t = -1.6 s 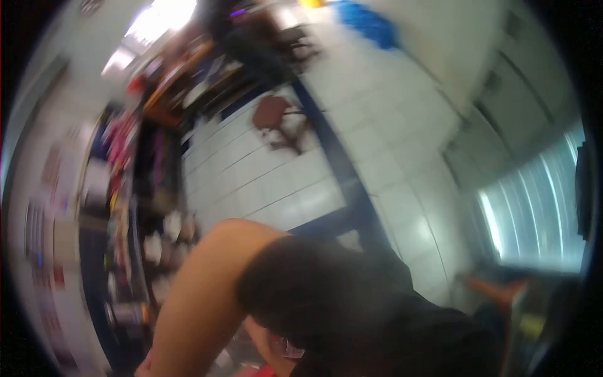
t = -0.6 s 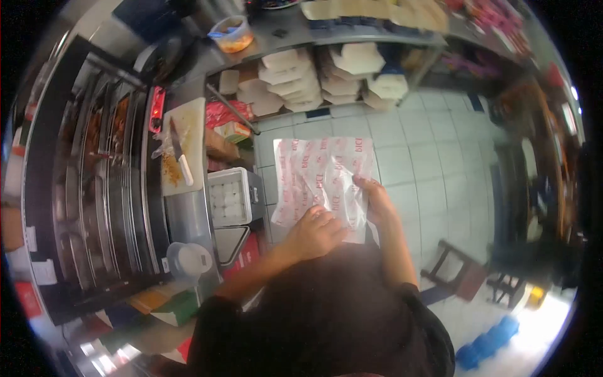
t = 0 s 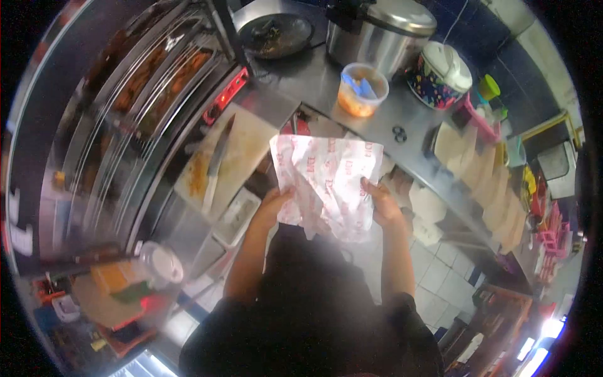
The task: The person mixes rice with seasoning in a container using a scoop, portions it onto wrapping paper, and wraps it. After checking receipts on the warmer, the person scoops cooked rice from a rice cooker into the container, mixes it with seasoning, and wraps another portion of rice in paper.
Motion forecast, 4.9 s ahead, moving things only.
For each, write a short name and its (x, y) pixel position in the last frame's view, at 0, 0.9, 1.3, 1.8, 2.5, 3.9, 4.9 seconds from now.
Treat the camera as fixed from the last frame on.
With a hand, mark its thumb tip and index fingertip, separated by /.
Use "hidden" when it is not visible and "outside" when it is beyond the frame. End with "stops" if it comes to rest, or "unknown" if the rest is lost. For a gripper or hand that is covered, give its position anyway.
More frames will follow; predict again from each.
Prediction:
white wrapping paper with red print: (326, 186) (315, 106) (301, 117) stops
round plastic container of seasoned rice: (362, 91) (375, 63) (361, 58) (373, 66) (368, 64) (362, 70) (355, 68)
blue-handled rice scoop: (359, 87) (359, 87) (359, 87) (357, 74) (358, 85) (352, 73) (347, 69)
left hand: (290, 184)/(295, 182) (295, 95)/(290, 97) (309, 66)/(302, 64) (337, 80)/(333, 74) (340, 81)/(336, 82) (340, 77)/(337, 75) (336, 73)/(333, 73)
right hand: (364, 175)/(353, 174) (396, 101)/(391, 104) (373, 94)/(370, 96) (375, 94)/(374, 95) (368, 92)/(369, 88) (363, 94)/(367, 93) (359, 96)/(364, 91)

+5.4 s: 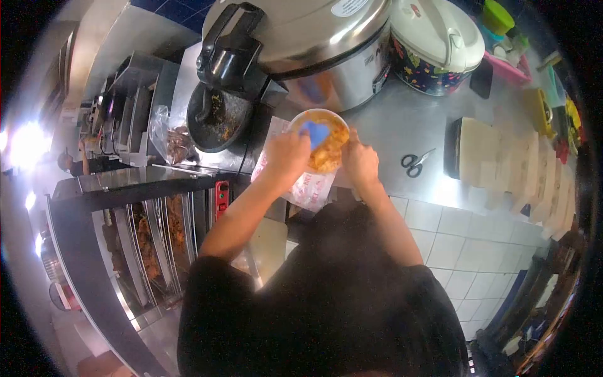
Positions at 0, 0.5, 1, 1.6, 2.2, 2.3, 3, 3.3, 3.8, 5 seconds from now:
blue-handled rice scoop: (316, 133) (313, 135) (322, 147) (321, 144) (321, 148) (309, 148) (313, 141) (313, 132) (312, 145) (319, 152)
right hand: (345, 143)/(352, 125) (345, 142)/(352, 124) (344, 142)/(353, 124) (341, 144)/(347, 126) (340, 142)/(342, 130) (342, 143)/(345, 130) (337, 160)/(356, 143) (329, 165)/(347, 147) (329, 167)/(350, 146) (330, 161)/(345, 139)

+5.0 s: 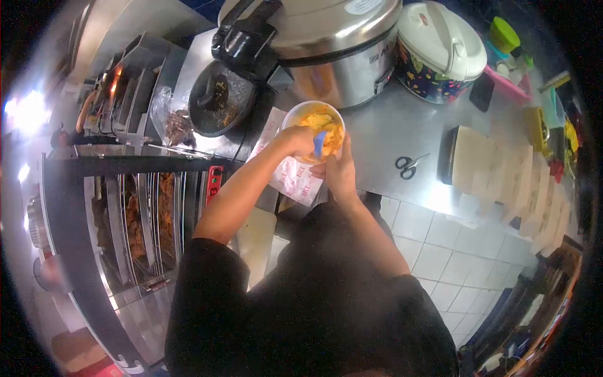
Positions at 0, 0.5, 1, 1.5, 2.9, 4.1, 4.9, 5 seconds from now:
blue-handled rice scoop: (320, 142) (321, 138) (323, 135) (313, 118) (313, 126) (324, 144) stops

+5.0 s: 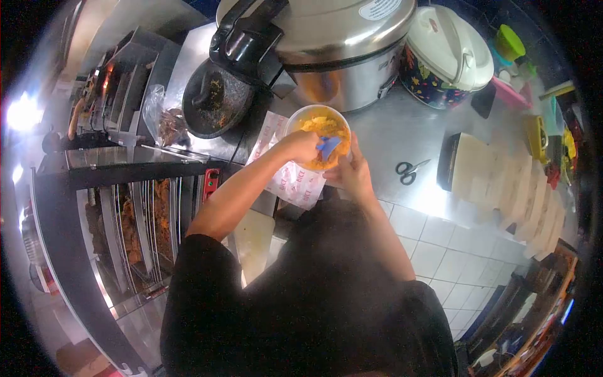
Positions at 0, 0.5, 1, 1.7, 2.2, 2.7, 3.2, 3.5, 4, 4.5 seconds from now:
round plastic container of seasoned rice: (318, 137) (319, 137) (318, 137) (317, 137) (315, 138) (315, 137) (315, 137) (317, 137) (327, 139) (374, 132)
blue-handled rice scoop: (328, 147) (323, 136) (326, 148) (323, 147) (322, 145) (324, 145) (322, 145) (318, 142) (274, 147) (283, 162)
left hand: (317, 151)/(320, 148) (313, 144)/(318, 137) (310, 149)/(319, 144) (308, 149)/(318, 143) (313, 154)/(319, 150) (308, 145)/(316, 140) (311, 151)/(320, 147) (301, 151)/(309, 149) (257, 157)/(266, 160) (265, 174)/(271, 168)
right hand: (341, 153)/(353, 132) (341, 153)/(353, 133) (342, 153)/(354, 131) (341, 151)/(353, 131) (340, 151)/(352, 131) (340, 152)/(351, 132) (338, 153)/(350, 131) (341, 151)/(350, 133) (349, 156)/(358, 137) (357, 183)/(357, 186)

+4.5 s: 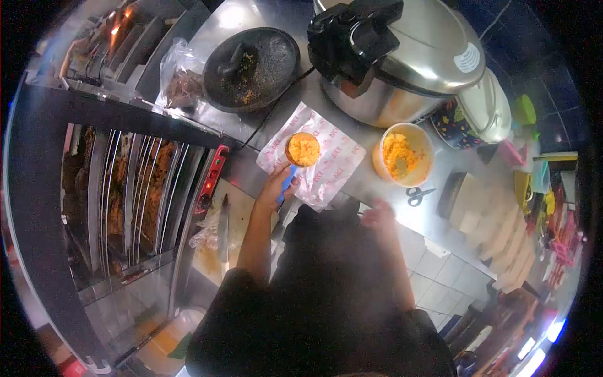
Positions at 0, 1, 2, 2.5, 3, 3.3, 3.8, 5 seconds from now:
white wrapping paper with red print: (315, 158) (314, 155) (314, 155) (314, 155) (314, 155) (308, 158) (284, 158) (260, 153)
blue-handled rice scoop: (299, 157) (318, 166) (314, 165) (354, 143) (401, 162) stops
left hand: (288, 166)/(293, 161) (307, 188)/(311, 169) (309, 186)/(309, 169) (340, 172)/(345, 146) (342, 164)/(343, 149) (264, 173)/(261, 160) (272, 169)/(276, 167) (256, 159)/(257, 148)
right hand: (379, 196)/(373, 198) (341, 179)/(346, 185) (324, 200)/(326, 182) (327, 209)/(328, 200) (334, 202)/(329, 190) (332, 200)/(330, 191) (282, 180)/(290, 172) (261, 170)/(264, 160)

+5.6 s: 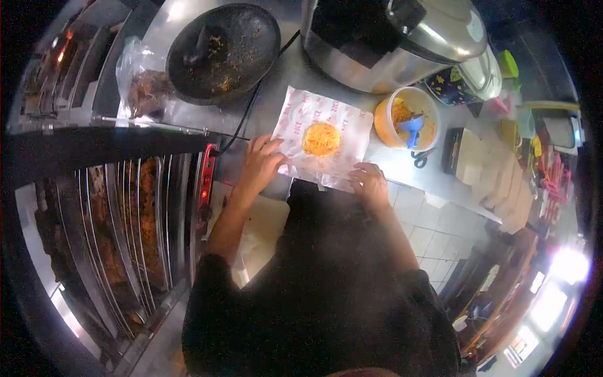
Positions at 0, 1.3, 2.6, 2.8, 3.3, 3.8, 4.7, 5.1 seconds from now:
white wrapping paper with red print: (322, 141) (351, 130) (340, 135) (339, 137) (332, 138) (329, 137) (337, 137) (349, 126)
left hand: (279, 159)/(283, 154) (348, 131)/(344, 104) (316, 139)/(322, 131) (313, 142)/(320, 132) (299, 138)/(305, 130) (298, 140)/(301, 132) (307, 140)/(311, 129) (319, 129)/(321, 123)
right hand: (352, 177)/(353, 170) (364, 136)/(367, 134) (324, 157)/(326, 138) (343, 150)/(346, 136) (351, 155)/(347, 146) (347, 150)/(344, 145) (341, 154)/(345, 141) (347, 138)/(346, 127)

